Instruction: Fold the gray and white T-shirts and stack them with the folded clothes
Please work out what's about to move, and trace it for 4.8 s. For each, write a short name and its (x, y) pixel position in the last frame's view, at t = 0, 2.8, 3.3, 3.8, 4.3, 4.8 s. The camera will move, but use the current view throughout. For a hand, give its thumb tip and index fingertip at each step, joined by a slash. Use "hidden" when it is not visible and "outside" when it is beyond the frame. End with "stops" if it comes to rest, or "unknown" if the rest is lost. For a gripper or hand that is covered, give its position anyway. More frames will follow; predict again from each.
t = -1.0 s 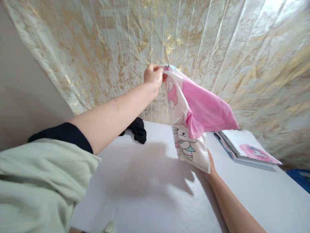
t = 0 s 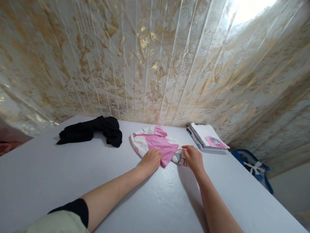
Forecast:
white T-shirt with pink sleeves: (158, 145) (161, 124) (160, 164) (161, 173) (156, 178) (151, 171)
left hand: (160, 160)/(162, 162) (60, 24)/(68, 24) (116, 124)/(117, 119) (114, 187)/(110, 188) unknown
right hand: (185, 149)/(182, 148) (279, 45)/(268, 46) (188, 133)/(185, 130) (213, 201)/(207, 190) (211, 173)/(209, 174) (189, 148)/(187, 148)

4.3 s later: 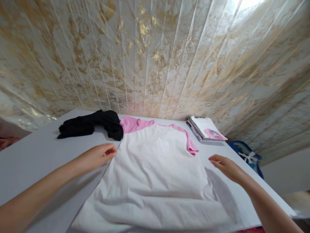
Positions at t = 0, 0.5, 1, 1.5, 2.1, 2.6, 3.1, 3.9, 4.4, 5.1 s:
white T-shirt with pink sleeves: (157, 168) (152, 162) (147, 161) (147, 158) (147, 155) (146, 156) (149, 155) (146, 157) (149, 160) (153, 162)
right hand: (210, 162)/(208, 163) (189, 140)/(187, 141) (185, 129)/(184, 127) (173, 129)/(173, 127) (182, 125)/(181, 125) (180, 135)/(176, 135) (188, 124)/(187, 122) (167, 129)/(167, 125) (186, 148)/(185, 142) (206, 193)/(202, 174)

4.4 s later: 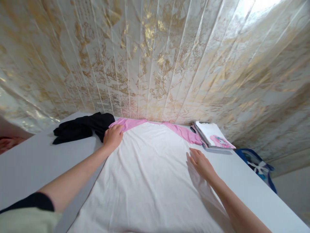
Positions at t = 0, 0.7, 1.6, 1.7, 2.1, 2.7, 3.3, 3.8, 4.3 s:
white T-shirt with pink sleeves: (151, 167) (156, 174) (154, 182) (155, 183) (156, 182) (158, 183) (157, 181) (152, 178) (151, 163)
left hand: (121, 132)/(124, 128) (101, 206)/(96, 206) (88, 222)/(83, 227) (89, 215)/(85, 220) outside/(96, 217) (84, 228)/outside outside (124, 146)/(127, 144) (133, 131)/(132, 126)
right hand: (191, 156)/(190, 149) (216, 212)/(210, 187) (229, 219)/(222, 215) (226, 214)/(219, 209) outside/(218, 219) outside outside (192, 158)/(189, 154) (179, 138)/(180, 134)

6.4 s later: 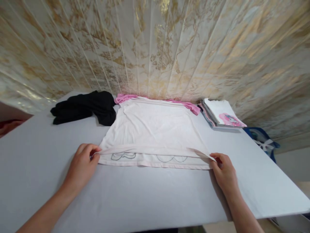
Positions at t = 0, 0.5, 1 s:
left hand: (96, 154)/(98, 152) (92, 155)/(97, 155) (92, 158)/(97, 159)
right hand: (213, 162)/(211, 157) (214, 164)/(209, 161) (214, 167)/(209, 167)

